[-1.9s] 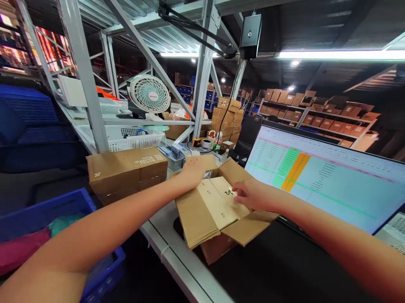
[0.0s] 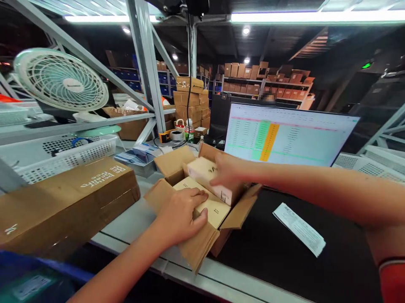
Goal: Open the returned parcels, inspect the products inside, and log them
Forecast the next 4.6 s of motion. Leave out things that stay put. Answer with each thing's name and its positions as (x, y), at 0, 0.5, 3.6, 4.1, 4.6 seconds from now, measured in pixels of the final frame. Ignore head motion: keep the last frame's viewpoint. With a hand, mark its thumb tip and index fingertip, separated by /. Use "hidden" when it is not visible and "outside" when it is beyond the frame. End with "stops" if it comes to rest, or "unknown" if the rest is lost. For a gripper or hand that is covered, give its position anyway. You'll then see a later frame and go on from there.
open brown cardboard shipping box: (201, 206) (205, 204) hidden hidden (204, 180)
flat cream product box: (214, 178) (333, 207) (294, 248) stops
flat cream product box: (208, 205) (217, 199) (297, 234) stops
left hand: (205, 209)/(209, 199) (199, 197)/(222, 184) unknown
right hand: (212, 181)/(217, 159) (334, 206)/(339, 188) (336, 231)/(337, 219) outside outside

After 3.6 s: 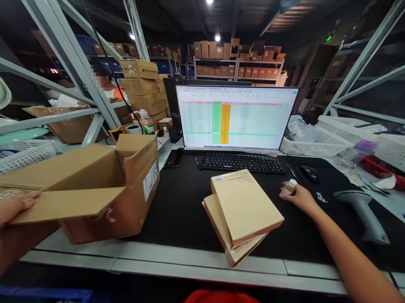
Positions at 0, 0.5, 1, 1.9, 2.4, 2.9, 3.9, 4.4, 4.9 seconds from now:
flat cream product box: (246, 205) (246, 205) (246, 205) (233, 209) (207, 209) (178, 211) (174, 203) (169, 211) (168, 210)
gray handheld barcode scanner: (362, 212) (362, 212) (373, 192) (306, 172) (337, 236) (288, 185) (321, 224) (318, 226) (316, 228)
right hand: (280, 195)/(283, 185) (359, 209)/(370, 219) (345, 179)/(358, 194) (297, 189)/(306, 195) (323, 240)/(335, 255) (286, 196)/(290, 198) (312, 230)/(318, 242) unknown

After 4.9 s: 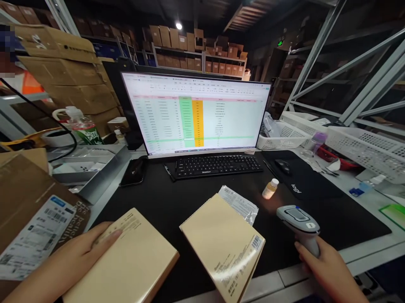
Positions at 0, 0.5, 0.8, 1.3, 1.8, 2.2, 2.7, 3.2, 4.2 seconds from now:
flat cream product box: (127, 263) (125, 264) (124, 262) (151, 235) stops
gray handheld barcode scanner: (302, 227) (331, 212) (335, 207) (341, 199) stops
left hand: (121, 226)/(121, 226) (121, 228)/(121, 226) (121, 224)/(122, 220) (109, 206)/(108, 211) (191, 184)/(187, 181) (195, 180)/(194, 176) (197, 186)/(196, 183) (196, 189)/(196, 174) (195, 189)/(195, 175)
right hand: (294, 241)/(296, 244) (320, 222)/(327, 220) unknown

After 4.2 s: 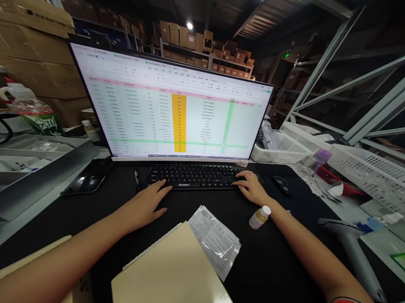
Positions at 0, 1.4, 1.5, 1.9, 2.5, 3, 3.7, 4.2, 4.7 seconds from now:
flat cream product box: (171, 271) (171, 271) (171, 271) (171, 271) (171, 271) (171, 271) (171, 271) outside outside
left hand: (164, 208)/(170, 187) (164, 207)/(170, 188) (166, 206)/(172, 188) (218, 190)/(216, 177) (224, 191)/(221, 173) (222, 192)/(221, 171) (202, 206)/(200, 192) (167, 284)/(160, 266) outside/(174, 269)
right hand: (240, 185)/(233, 183) (277, 184)/(275, 178) stops

